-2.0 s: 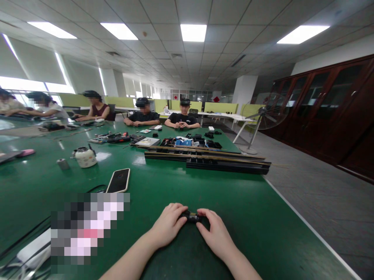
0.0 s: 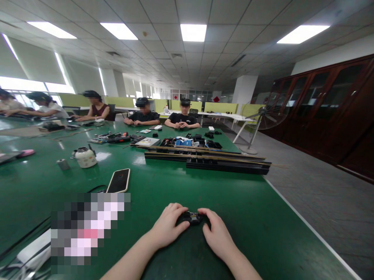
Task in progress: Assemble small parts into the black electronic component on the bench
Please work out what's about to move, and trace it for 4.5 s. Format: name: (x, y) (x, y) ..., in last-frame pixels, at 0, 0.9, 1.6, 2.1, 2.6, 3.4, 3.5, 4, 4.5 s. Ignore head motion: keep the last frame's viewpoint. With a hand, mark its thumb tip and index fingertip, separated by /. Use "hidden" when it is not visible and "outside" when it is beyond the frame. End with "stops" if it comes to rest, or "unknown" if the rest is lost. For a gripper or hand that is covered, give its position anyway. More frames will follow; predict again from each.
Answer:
small green circuit board: (194, 215) (194, 217) (199, 214) (206, 209) (209, 206) stops
right hand: (207, 225)/(197, 212) (196, 228)/(193, 221) (201, 218)/(199, 212) (204, 212)/(205, 207) (207, 208)/(209, 205) stops

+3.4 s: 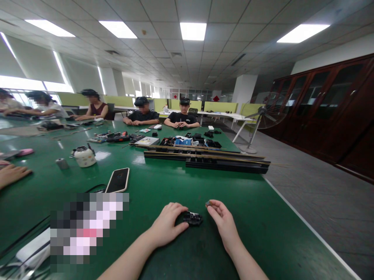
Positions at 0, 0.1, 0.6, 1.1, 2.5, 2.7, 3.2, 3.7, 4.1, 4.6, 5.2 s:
small green circuit board: (209, 204) (208, 204) (208, 203) (207, 203) (193, 216) (193, 216) (193, 215) stops
left hand: (186, 225)/(189, 212) (186, 225)/(190, 212) (186, 225)/(190, 212) (187, 226)/(190, 212) (186, 225)/(189, 212) (186, 225)/(189, 212) (185, 222)/(188, 210) stops
right hand: (208, 205)/(209, 203) (207, 205)/(209, 203) (208, 204)/(209, 202) (206, 206)/(207, 201) (195, 226)/(192, 221) (196, 226)/(192, 220) (198, 225)/(195, 211) (198, 222)/(195, 211) stops

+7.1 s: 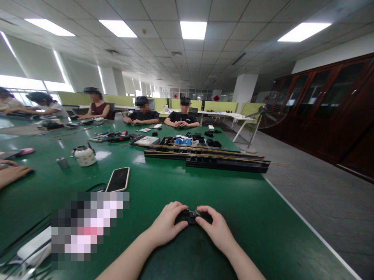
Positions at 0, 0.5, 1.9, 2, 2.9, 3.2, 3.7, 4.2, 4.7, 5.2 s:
small green circuit board: (197, 212) (203, 207) (209, 201) (209, 201) (201, 207) (194, 213) stops
right hand: (198, 218)/(197, 212) (201, 210)/(203, 207) (209, 203)/(209, 200) (208, 203)/(209, 200) (201, 211)/(201, 205) (196, 220)/(194, 213) (194, 224)/(191, 218) (196, 225)/(193, 211) (197, 221)/(194, 211) (194, 226)/(192, 217)

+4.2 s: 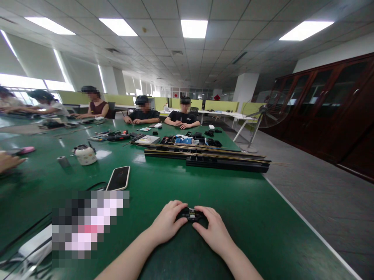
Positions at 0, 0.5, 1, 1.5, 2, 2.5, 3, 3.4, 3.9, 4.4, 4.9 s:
small green circuit board: (192, 212) (192, 212) (192, 214) (193, 215) (196, 213) (205, 204) (207, 202) (209, 201) (209, 201) (207, 201) (199, 208)
right hand: (196, 224)/(193, 210) (197, 220)/(194, 210) (194, 225)/(192, 216) (194, 225)/(192, 219) (198, 218)/(196, 213) (206, 205)/(206, 202) (208, 202)/(208, 199) (210, 201)/(210, 198) (210, 201)/(210, 198) (207, 203)/(208, 199) (200, 212)/(199, 206)

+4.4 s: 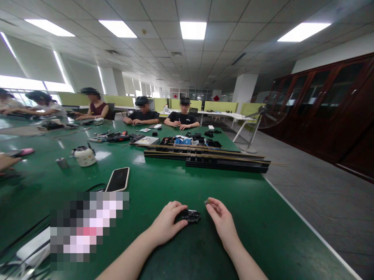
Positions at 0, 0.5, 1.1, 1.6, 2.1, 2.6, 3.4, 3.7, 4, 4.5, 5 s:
small green circuit board: (207, 202) (199, 209) (193, 215) stops
right hand: (207, 204)/(208, 200) (200, 213)/(198, 207) (195, 225)/(190, 217) (196, 227)/(192, 213) (197, 223)/(194, 210) (198, 223)/(194, 211) (198, 222)/(194, 212) (197, 222)/(194, 212) (196, 223)/(193, 213) (195, 225)/(192, 220) (195, 226)/(193, 221)

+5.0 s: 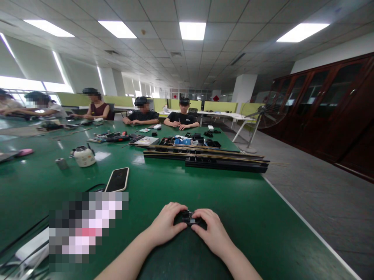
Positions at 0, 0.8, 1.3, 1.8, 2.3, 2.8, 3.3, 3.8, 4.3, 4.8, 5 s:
small green circuit board: (192, 215) (196, 213) (201, 207) (203, 205) (206, 203) (206, 203) (207, 203) (207, 202) (205, 203) (193, 213) (192, 214)
right hand: (194, 226)/(192, 221) (197, 218)/(196, 212) (200, 211)/(201, 207) (202, 206)/(204, 203) (205, 205)/(206, 202) (205, 204)/(207, 202) (207, 203)/(208, 201) (207, 203)/(209, 200) (204, 205)/(205, 202) (196, 219)/(193, 212) (194, 223)/(190, 215)

